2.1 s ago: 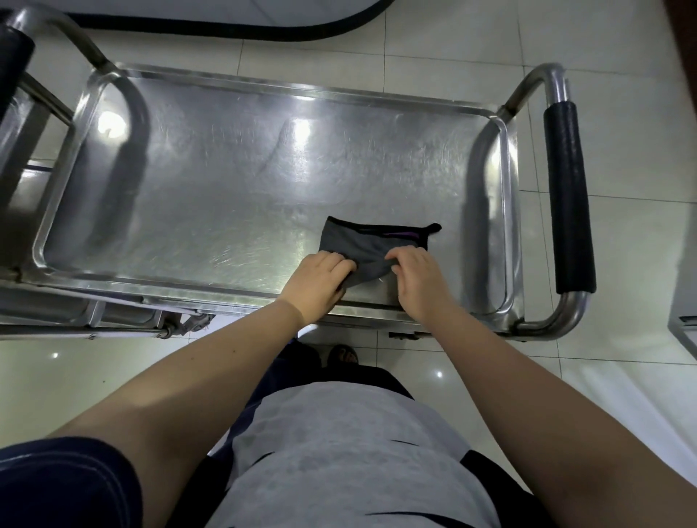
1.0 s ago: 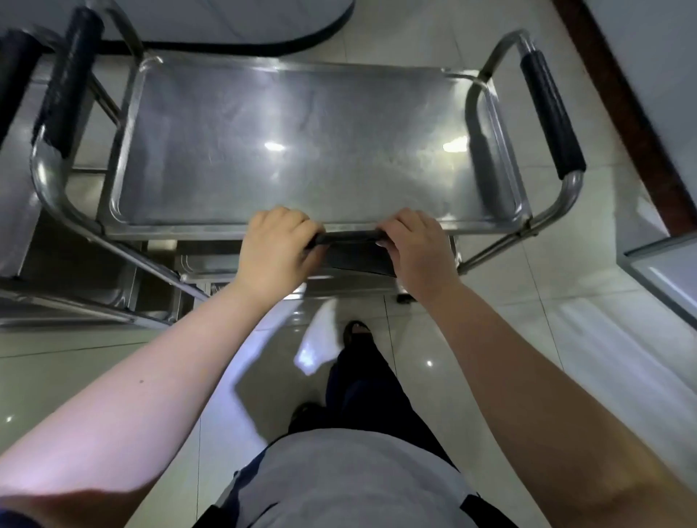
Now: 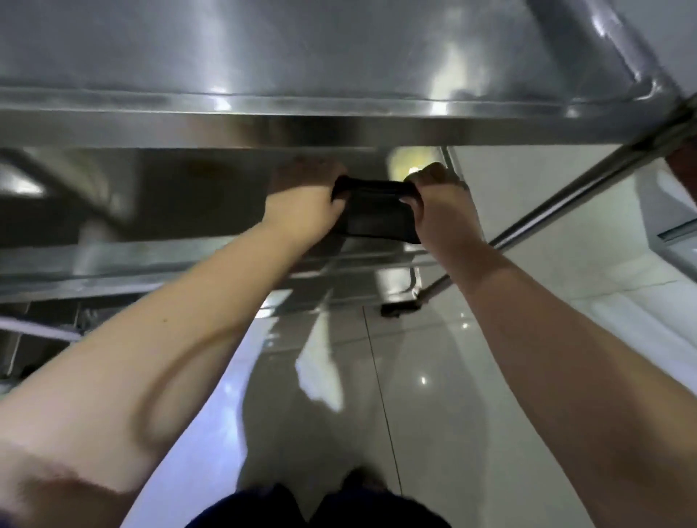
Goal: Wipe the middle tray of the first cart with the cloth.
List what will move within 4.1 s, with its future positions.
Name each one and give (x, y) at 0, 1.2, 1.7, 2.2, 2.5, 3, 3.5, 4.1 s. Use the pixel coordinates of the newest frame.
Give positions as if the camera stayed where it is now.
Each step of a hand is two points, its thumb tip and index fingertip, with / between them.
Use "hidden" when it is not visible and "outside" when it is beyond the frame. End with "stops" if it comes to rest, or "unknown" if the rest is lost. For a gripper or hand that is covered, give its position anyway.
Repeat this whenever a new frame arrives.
dark gray cleaning cloth: (377, 209) (413, 227) (374, 169) (379, 222) (424, 228) (408, 127) (426, 221) (388, 227)
left hand: (347, 179)/(342, 169) (315, 179)/(308, 156) (312, 178)/(307, 152) (314, 178)/(307, 153) (315, 179)/(308, 153) (317, 179)/(310, 151) (318, 179)/(311, 155) (245, 178)/(240, 153)
right hand: (412, 187)/(416, 180) (361, 224)/(377, 192) (340, 164)/(351, 135) (356, 228)/(356, 194) (396, 235)/(398, 201) (378, 127)/(387, 106) (401, 230)/(403, 197) (361, 237)/(359, 203)

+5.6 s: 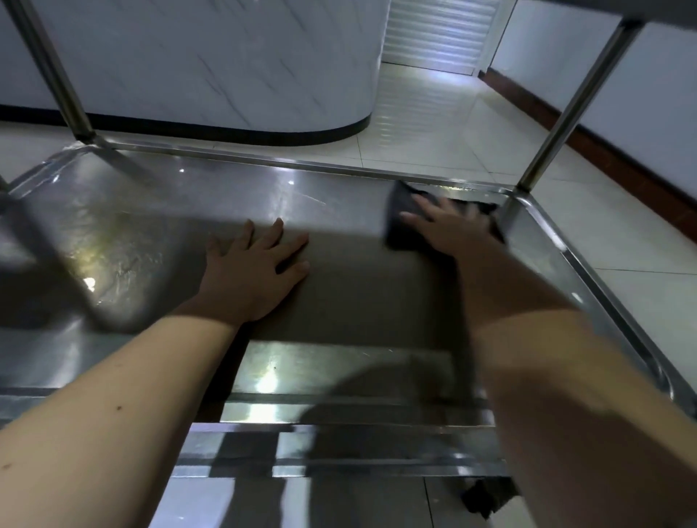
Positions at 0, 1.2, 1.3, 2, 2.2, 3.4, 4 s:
dark gray cleaning cloth: (441, 222) (571, 328) (561, 339) (491, 340) (397, 325) (277, 297) (280, 282)
left hand: (305, 262)/(303, 228) (319, 260)/(314, 231) (321, 260)/(316, 230) (330, 257)/(326, 229) (322, 249)/(324, 223) (336, 306)/(311, 250) (326, 312)/(316, 254)
right hand: (417, 220)/(426, 206) (513, 316)/(527, 281) (495, 316)/(515, 285) (415, 346)/(428, 297) (334, 330)/(353, 283) (369, 288)/(378, 255) (372, 288)/(381, 254)

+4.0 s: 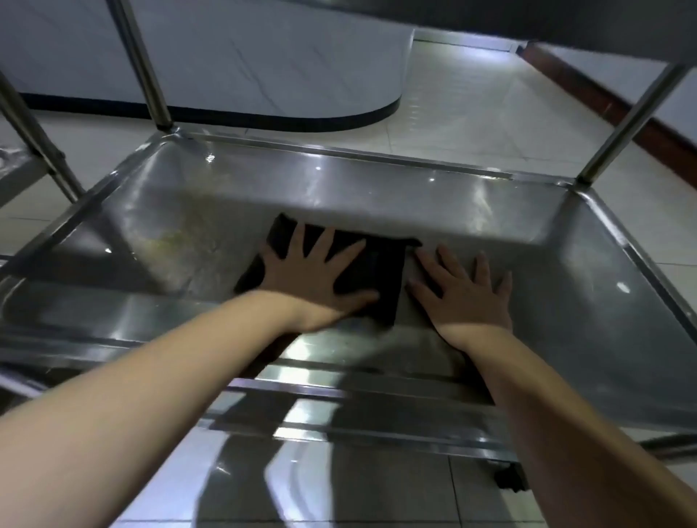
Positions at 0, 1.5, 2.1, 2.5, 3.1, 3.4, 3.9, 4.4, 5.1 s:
dark gray cleaning cloth: (327, 272) (244, 312) (242, 312) (174, 293) (58, 286) (137, 207) (80, 312) (114, 266) (190, 302)
left hand: (371, 302)/(359, 246) (297, 337)/(272, 269) (289, 336)/(267, 267) (246, 283)/(219, 249) (129, 287)/(123, 235) (193, 203)/(183, 175) (143, 332)/(148, 267) (175, 282)/(174, 235) (256, 323)/(255, 263)
right hand: (412, 279)/(420, 246) (405, 285)/(415, 257) (403, 287)/(413, 259) (338, 263)/(347, 233) (218, 281)/(238, 240) (220, 283)/(240, 239) (224, 283)/(243, 240) (226, 282)/(244, 243) (306, 276)/(320, 242)

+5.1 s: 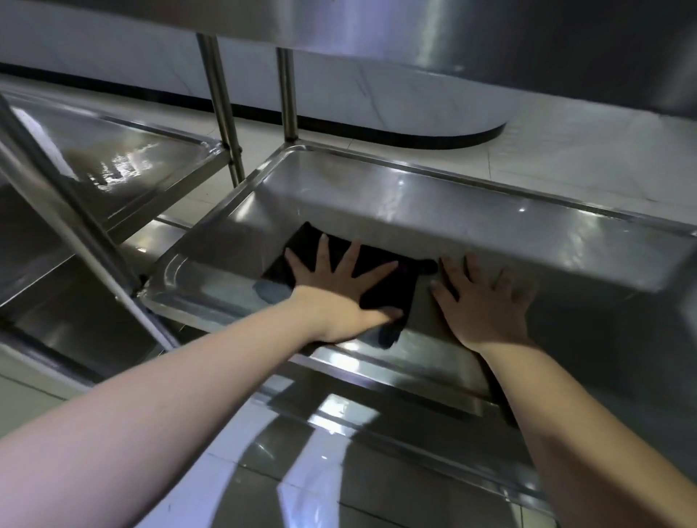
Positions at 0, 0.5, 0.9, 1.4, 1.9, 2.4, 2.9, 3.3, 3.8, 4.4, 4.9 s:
dark gray cleaning cloth: (343, 283) (353, 239) (348, 239) (345, 213) (361, 234) (329, 296) (349, 315) (362, 318) (458, 249) (377, 213) (485, 243)
left hand: (399, 312)/(396, 261) (400, 269)/(396, 231) (408, 245)/(398, 211) (390, 225)/(382, 195) (395, 254)/(391, 221) (383, 331)/(381, 278) (406, 342)/(391, 287) (453, 355)/(434, 296) (518, 266)/(494, 227) (433, 222)/(405, 195) (543, 263)/(517, 228)
right hand: (434, 282)/(448, 253) (435, 281)/(448, 251) (428, 281)/(443, 252) (429, 282)/(441, 251) (425, 283)/(437, 253) (423, 283)/(436, 256) (425, 284)/(432, 256) (545, 308)/(549, 281) (547, 305)/(553, 275) (543, 301)/(549, 274) (546, 302)/(558, 271)

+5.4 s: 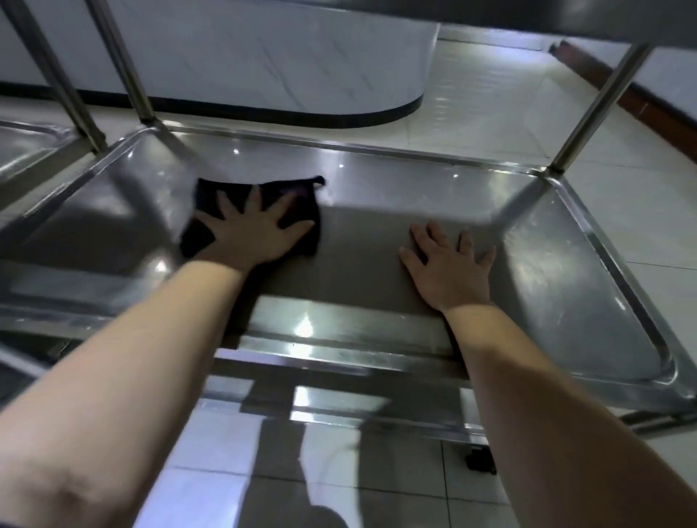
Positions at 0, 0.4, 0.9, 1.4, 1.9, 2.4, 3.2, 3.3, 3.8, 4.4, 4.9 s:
dark gray cleaning cloth: (254, 219) (214, 260) (366, 299) (392, 304) (541, 307) (412, 207) (596, 317) (592, 321) (398, 315) (411, 309) (406, 310)
left hand: (313, 220)/(291, 192) (263, 273)/(248, 229) (434, 331)/(409, 281) (315, 230)/(319, 212) (346, 241)/(343, 213) (338, 238)/(338, 209) (338, 242)/(338, 216) (340, 243)/(338, 217) (344, 282)/(356, 268) (360, 330)/(368, 320) (338, 338)/(355, 322)
right hand: (404, 249)/(416, 224) (407, 249)/(419, 226) (426, 236)/(424, 224) (337, 303)/(355, 261) (469, 294)/(477, 257) (378, 201)/(388, 181) (540, 297)/(552, 267) (517, 302)/(533, 273) (433, 347)/(431, 312) (457, 323)/(441, 308) (431, 342)/(431, 327)

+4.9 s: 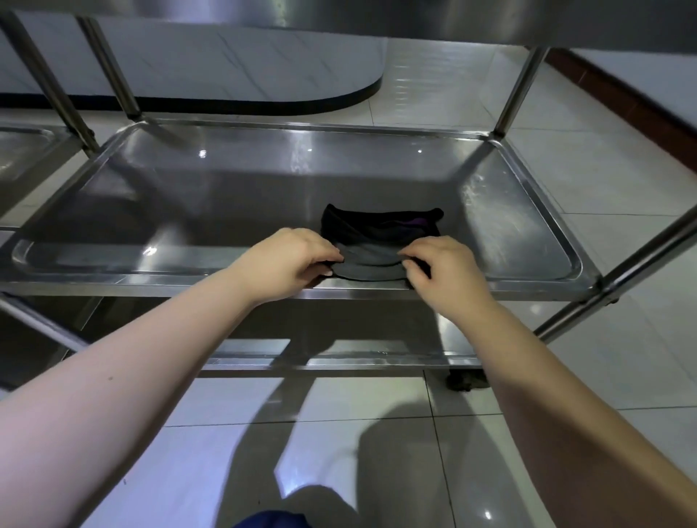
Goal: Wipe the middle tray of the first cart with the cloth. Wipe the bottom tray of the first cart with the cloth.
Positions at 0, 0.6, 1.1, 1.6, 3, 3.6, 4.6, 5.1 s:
dark gray cleaning cloth: (378, 242) (386, 245) (469, 390) (433, 336) (411, 321) (411, 267) (463, 331) (466, 341)
left hand: (329, 268)/(341, 256) (368, 260)/(367, 218) (429, 370)/(432, 360) (412, 318)/(415, 308) (359, 313)/(357, 292) stops
right hand: (398, 263)/(398, 254) (423, 229)/(413, 213) (490, 373)/(484, 368) (458, 320)/(453, 311) (381, 331)/(383, 306) (391, 269)/(399, 252) (433, 326)/(443, 305) (443, 339)/(452, 316)

